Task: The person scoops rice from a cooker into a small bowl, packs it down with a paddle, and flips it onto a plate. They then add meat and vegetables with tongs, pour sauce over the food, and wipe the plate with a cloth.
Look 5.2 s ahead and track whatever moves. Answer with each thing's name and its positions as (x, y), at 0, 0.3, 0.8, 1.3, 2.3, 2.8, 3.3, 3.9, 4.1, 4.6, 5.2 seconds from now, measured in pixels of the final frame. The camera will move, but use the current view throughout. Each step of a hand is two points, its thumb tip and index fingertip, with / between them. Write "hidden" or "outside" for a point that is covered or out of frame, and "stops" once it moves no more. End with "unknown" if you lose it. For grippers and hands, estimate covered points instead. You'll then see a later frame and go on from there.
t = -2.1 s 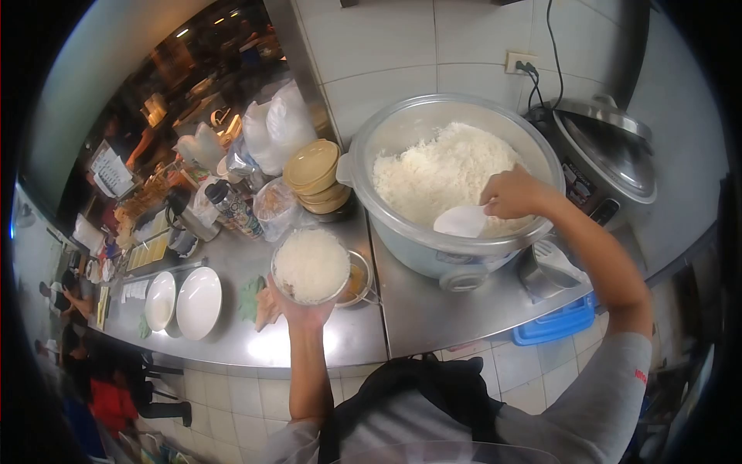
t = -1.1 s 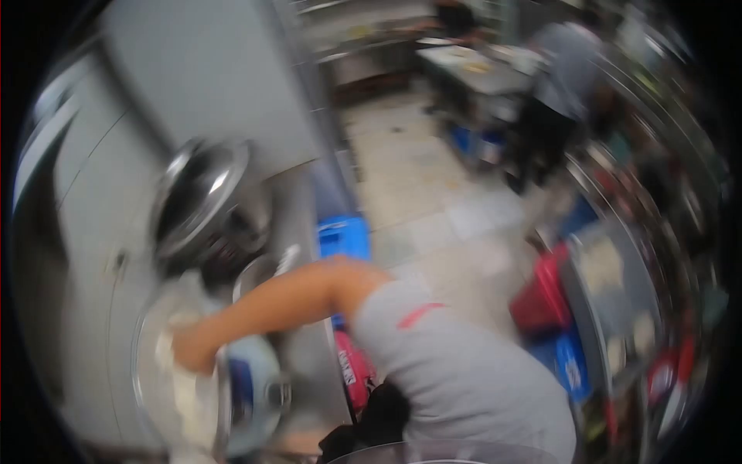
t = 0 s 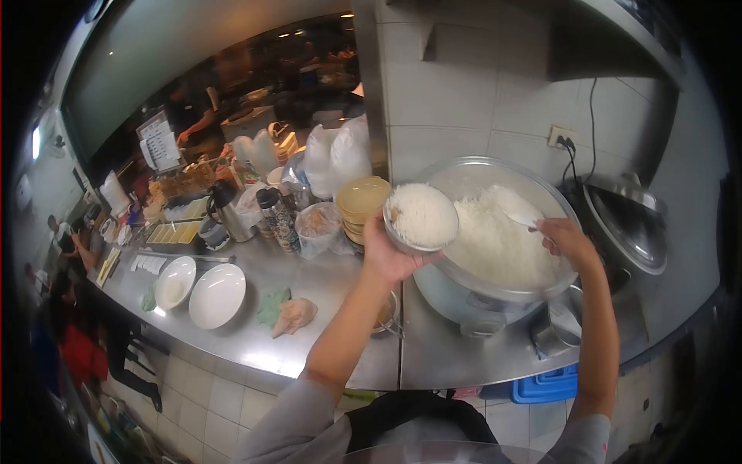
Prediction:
small metal mold bowl: (421, 219) (451, 217) (476, 222) (457, 228) (395, 295) (309, 370) (208, 331) (214, 289) stops
white rice paddle: (522, 220) (507, 189) (494, 217) (458, 208) (613, 278) (562, 315) hidden hidden hidden hidden hidden
molded rice with meat and greens: (423, 216) (455, 214) (479, 220) (464, 226) (396, 293) (308, 368) (208, 329) hidden hidden hidden hidden
left hand: (382, 205)/(422, 196) (418, 194)/(458, 200) (455, 192)/(483, 207) (420, 198)/(458, 204) (368, 281)/(411, 277) (279, 371)/(303, 350) (192, 331)/(205, 316) (224, 294)/(213, 279) (231, 296)/(217, 280) (205, 280)/(209, 289) (209, 282)/(212, 288)
right hand: (540, 223)/(535, 234) (527, 221)/(521, 219) (519, 271)/(515, 235) (511, 244)/(493, 218) (611, 314)/(615, 304) (575, 308)/(579, 308) (489, 312)/(495, 300) (297, 315)/(299, 311) (249, 285)/(251, 284) (212, 274)/(221, 279) (219, 280)/(222, 283)

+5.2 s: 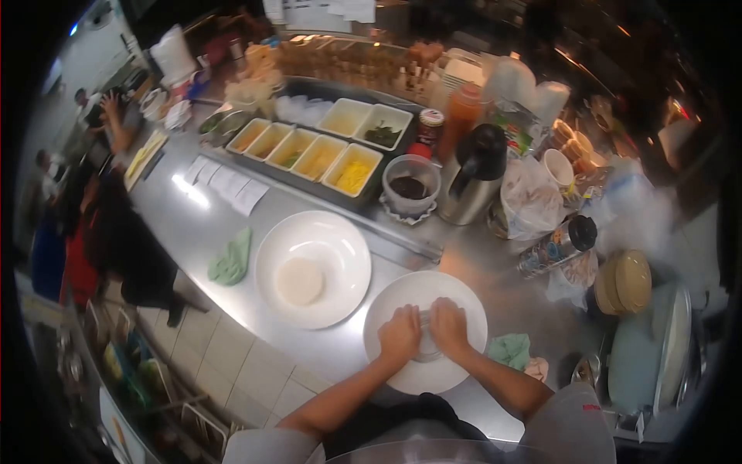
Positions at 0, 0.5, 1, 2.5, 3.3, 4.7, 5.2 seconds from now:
small metal mold bowl: (425, 335) (427, 331) (428, 337) (511, 368) stops
large white plate: (425, 332) (425, 332) (425, 336) (502, 352) stops
left hand: (418, 312)/(414, 317) (418, 309)/(413, 316) (411, 309)/(403, 311) (492, 373)/(505, 372) (500, 374)/(506, 369) (489, 371)/(507, 369) (494, 371)/(506, 367)
right hand: (436, 308)/(437, 311) (435, 309)/(437, 312) (448, 301)/(452, 296) (513, 383)/(516, 376) (516, 376)/(518, 368) (519, 383)/(520, 375) (516, 386)/(516, 374)

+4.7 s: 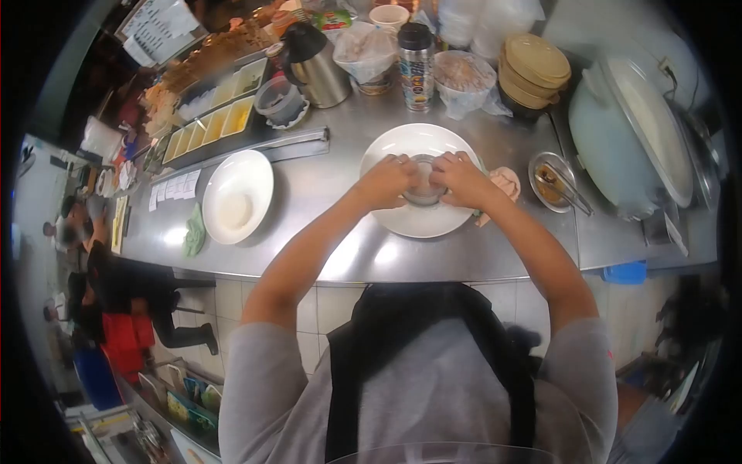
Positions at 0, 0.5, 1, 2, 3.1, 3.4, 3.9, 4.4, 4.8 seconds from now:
small metal mold bowl: (423, 181) (424, 180) (424, 175) (457, 152) (476, 161) (476, 158) (479, 144) (458, 163) (515, 234)
flat metal mold disc: hidden hidden hidden (424, 176) (428, 156) (431, 148) (422, 155) (456, 166) (512, 237)
left hand: (402, 197)/(419, 186) (409, 195)/(421, 186) (405, 190)/(417, 179) (422, 207)/(424, 195) (425, 176)/(425, 171) (429, 167)/(424, 161) (420, 165)/(417, 162) (420, 144)/(390, 135) (347, 231)/(327, 224)
right hand: (446, 197)/(438, 186) (439, 199)/(426, 184) (447, 195)/(439, 179) (483, 165)/(483, 141) (506, 177)/(506, 158) (505, 174)/(503, 156) (498, 166)/(503, 141) (498, 175)/(490, 173) (543, 243)/(534, 240)

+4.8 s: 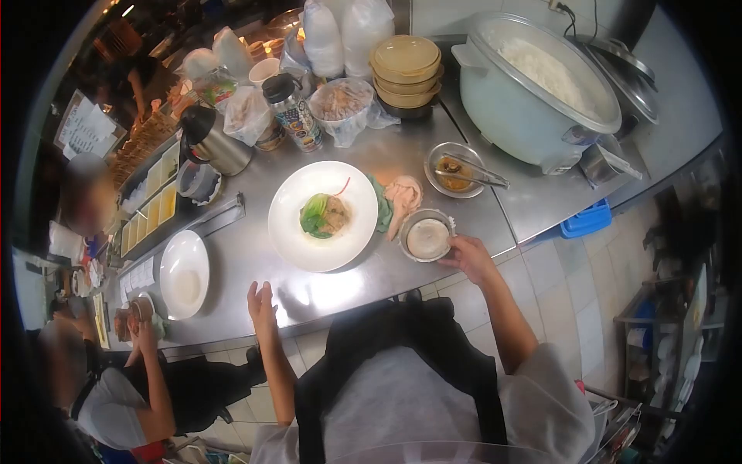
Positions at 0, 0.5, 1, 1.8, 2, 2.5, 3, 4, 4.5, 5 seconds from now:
metal tongs: (472, 172) (472, 172) (465, 171) (350, 181) (354, 172) (328, 196) (458, 170) (461, 177) stops
left hand: (264, 282)/(253, 280) (411, 274)/(411, 251) (289, 298)/(271, 286) (266, 330)/(257, 319) (262, 344)/(253, 334) (253, 339)/(247, 329) (247, 326)/(243, 316) (283, 288)/(282, 270) (330, 281)/(307, 268) (402, 320)/(357, 341)
right hand: (452, 236)/(444, 236) (401, 183)/(399, 177) (476, 192)/(472, 166) (367, 171)/(361, 168) (367, 166)/(368, 163) (344, 196)/(339, 187) (464, 186)/(473, 173) (438, 177)/(439, 169) (620, 145)/(621, 142) (656, 82)/(659, 76)

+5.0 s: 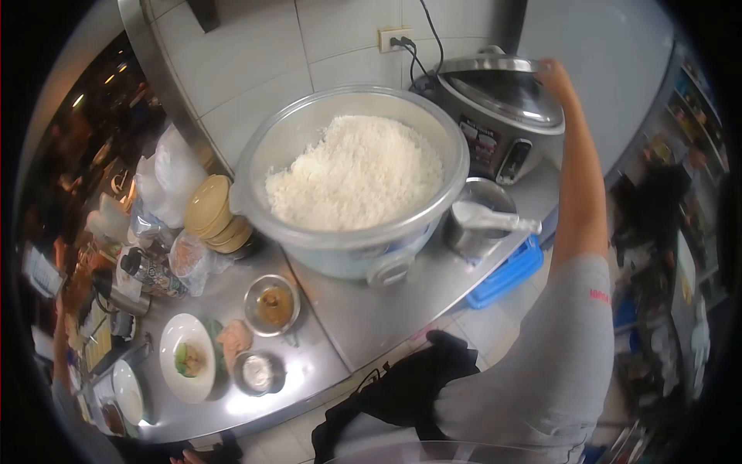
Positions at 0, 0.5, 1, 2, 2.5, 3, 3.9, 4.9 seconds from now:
white rice paddle: (487, 218) (487, 218) (487, 218) (487, 218) (487, 218) (487, 218) (492, 221) (179, 353)
steel rice cooker lid: (492, 65) (481, 63) (506, 76) (342, 150) (342, 145) (341, 151) (336, 156) (336, 156)
left hand: (188, 451)/(175, 456) outside (439, 448)/(436, 457) outside outside outside outside (181, 393)/(182, 388)
right hand: (539, 75)/(543, 63) (496, 47)/(489, 43) (526, 49)/(525, 45) (348, 107)/(361, 101) (347, 111)/(354, 104) (348, 111)/(363, 114) (518, 220)/(518, 215) (209, 360)/(206, 348)

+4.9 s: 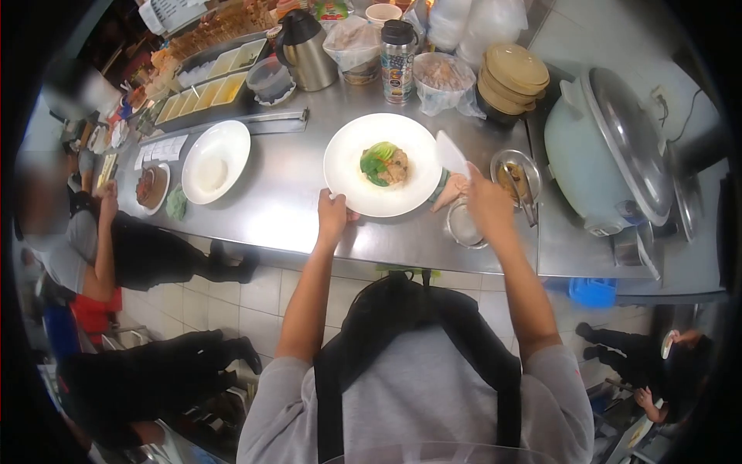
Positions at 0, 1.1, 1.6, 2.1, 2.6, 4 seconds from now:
white rice paddle: (453, 157) (423, 168) (418, 175) (419, 167) (427, 168) (408, 174)
large white plate: (383, 165) (380, 165) (378, 166) (378, 170) (376, 171) (367, 176)
molded rice with meat and greens: (384, 165) (380, 166) (378, 165) (380, 167) (377, 168) (366, 172)
left hand: (342, 195)/(341, 190) (337, 195)/(345, 196) (324, 185)/(333, 189) (340, 207)/(344, 209) (339, 209)/(342, 210) (313, 197)/(321, 199)
right hand: (474, 186)/(473, 173) (439, 189)/(437, 174) (430, 201)/(433, 183) (432, 194)/(435, 174) (431, 202)/(434, 183) (421, 198)/(420, 184)

